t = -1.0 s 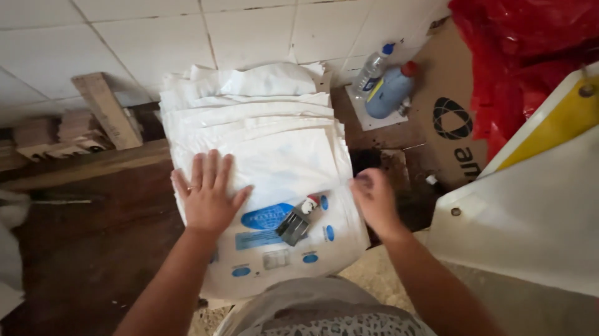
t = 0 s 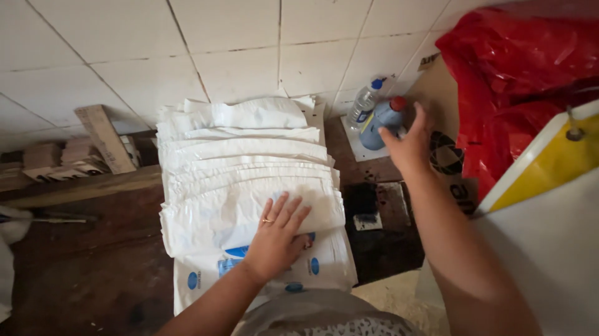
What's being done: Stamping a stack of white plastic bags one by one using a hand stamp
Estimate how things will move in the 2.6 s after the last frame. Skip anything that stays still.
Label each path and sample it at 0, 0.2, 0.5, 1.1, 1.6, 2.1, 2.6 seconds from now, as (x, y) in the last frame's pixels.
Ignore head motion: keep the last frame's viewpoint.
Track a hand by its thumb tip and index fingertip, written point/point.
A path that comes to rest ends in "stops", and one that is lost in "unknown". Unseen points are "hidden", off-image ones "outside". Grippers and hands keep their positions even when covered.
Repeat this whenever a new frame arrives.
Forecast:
blue-grey ink bottle with red cap and yellow label: (382, 124) (385, 126) (393, 131) (373, 258) (379, 278) (374, 278) (373, 274)
left hand: (306, 238)/(308, 207) (313, 243)/(312, 209) (314, 243)/(308, 206) (372, 284)/(365, 230) (367, 302)/(368, 245) (365, 301)/(364, 243) (364, 295)/(361, 241)
right hand: (382, 130)/(418, 103) (375, 129)/(404, 107) (380, 135)/(418, 114) (368, 275)/(380, 228) (396, 269)/(388, 251) (394, 274)/(391, 257) (399, 275)/(389, 256)

